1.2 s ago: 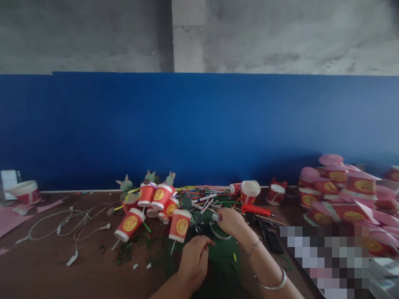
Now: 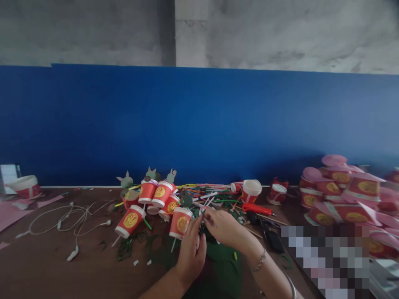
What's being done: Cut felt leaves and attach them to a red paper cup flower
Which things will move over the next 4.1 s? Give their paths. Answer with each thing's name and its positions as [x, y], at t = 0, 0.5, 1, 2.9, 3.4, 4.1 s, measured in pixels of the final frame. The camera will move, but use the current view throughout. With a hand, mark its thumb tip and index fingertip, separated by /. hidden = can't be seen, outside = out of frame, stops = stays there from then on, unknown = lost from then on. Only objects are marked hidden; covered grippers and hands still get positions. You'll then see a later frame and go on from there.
white tape roll: [217, 236] hidden hidden [224, 224] [224, 224] hidden
small green felt cutout: [202, 227] [201, 228] [200, 227] [193, 227] [195, 223] [200, 221]
left hand: [202, 236]/[203, 217] [199, 227]/[201, 229] [196, 224]/[198, 227] [188, 220]/[190, 210] [189, 219]/[194, 212] [194, 223]/[199, 215]
right hand: [207, 219]/[205, 218] [208, 225]/[200, 223] [206, 222]/[201, 227] [200, 240]/[196, 245] [199, 232]/[197, 237] [205, 227]/[203, 229]

